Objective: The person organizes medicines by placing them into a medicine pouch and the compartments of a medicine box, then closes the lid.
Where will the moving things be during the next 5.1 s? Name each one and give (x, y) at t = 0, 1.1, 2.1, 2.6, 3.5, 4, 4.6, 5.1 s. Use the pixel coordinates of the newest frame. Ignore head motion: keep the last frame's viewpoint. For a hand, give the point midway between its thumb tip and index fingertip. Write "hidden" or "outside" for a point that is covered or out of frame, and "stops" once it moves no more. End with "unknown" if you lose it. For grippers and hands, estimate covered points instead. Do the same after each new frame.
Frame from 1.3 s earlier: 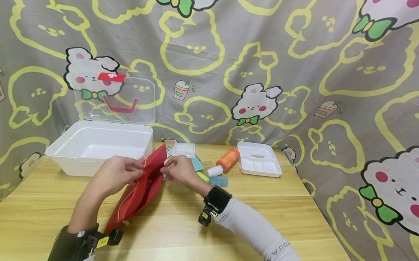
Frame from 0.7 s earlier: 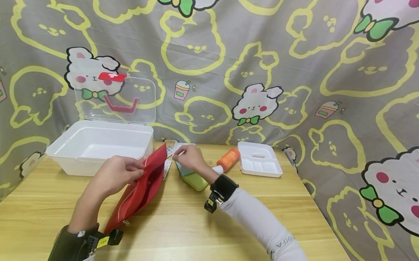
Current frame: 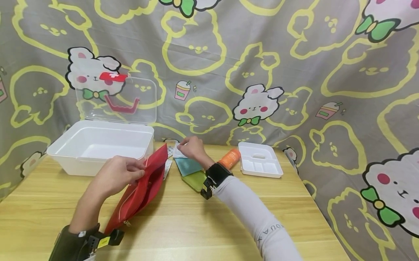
silver pill blister pack: (168, 167) (168, 167) (167, 166) (169, 163) (172, 162) (174, 159) (178, 157) (180, 156)
right hand: (178, 146) (169, 160) (169, 165) (172, 161) (178, 156) (181, 153) (186, 151) (190, 152)

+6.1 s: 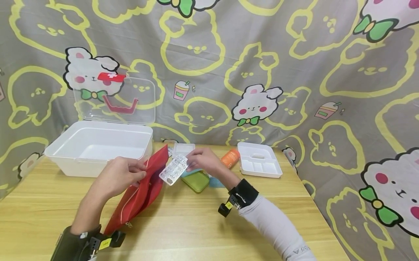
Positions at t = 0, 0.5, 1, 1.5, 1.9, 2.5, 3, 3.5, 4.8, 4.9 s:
silver pill blister pack: (174, 170) (160, 182) (153, 183) hidden hidden hidden hidden hidden hidden hidden
right hand: (185, 163) (169, 173) (157, 179) (147, 183) (146, 184) (148, 183) (153, 180) (160, 175) (167, 151) (166, 151)

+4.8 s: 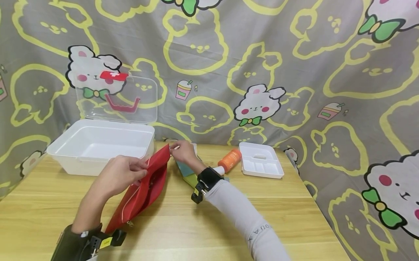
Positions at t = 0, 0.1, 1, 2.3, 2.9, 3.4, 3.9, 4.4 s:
silver pill blister pack: hidden hidden (172, 152) (170, 164) (171, 166) stops
right hand: (169, 150) (168, 150) (166, 151) (172, 163) (172, 162) (175, 159) (174, 160) (179, 160)

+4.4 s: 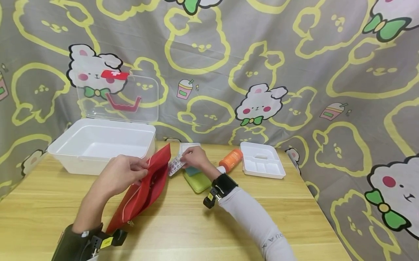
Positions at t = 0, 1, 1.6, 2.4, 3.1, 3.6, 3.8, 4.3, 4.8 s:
silver pill blister pack: (175, 166) (178, 167) (170, 175) (159, 181) (156, 183) (155, 185) (155, 185) hidden hidden
right hand: (180, 160) (187, 160) (178, 169) (165, 178) (157, 180) (155, 181) (156, 181) (163, 178) (177, 166)

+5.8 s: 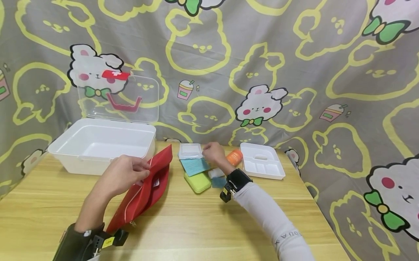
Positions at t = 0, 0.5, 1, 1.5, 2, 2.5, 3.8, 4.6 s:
silver blister pack with dark pills: hidden hidden hidden hidden (200, 157) (202, 156) (202, 151) (183, 167)
right hand: (204, 153) (208, 158) (205, 160) (205, 159) (204, 160) (210, 156) (210, 145) (189, 159)

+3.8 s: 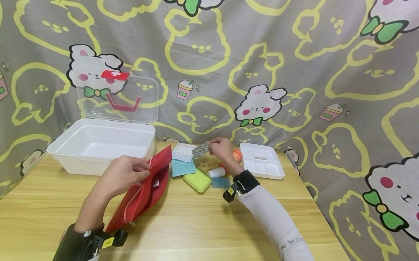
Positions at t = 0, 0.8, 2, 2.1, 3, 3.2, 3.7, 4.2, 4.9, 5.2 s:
silver blister pack with dark pills: (202, 151) (182, 168) (158, 181) (157, 181) (156, 183) (155, 183) (155, 185) hidden hidden hidden
right hand: (209, 145) (189, 159) (164, 175) (163, 176) (158, 179) (158, 179) (161, 177) (170, 171) (189, 151) (194, 149)

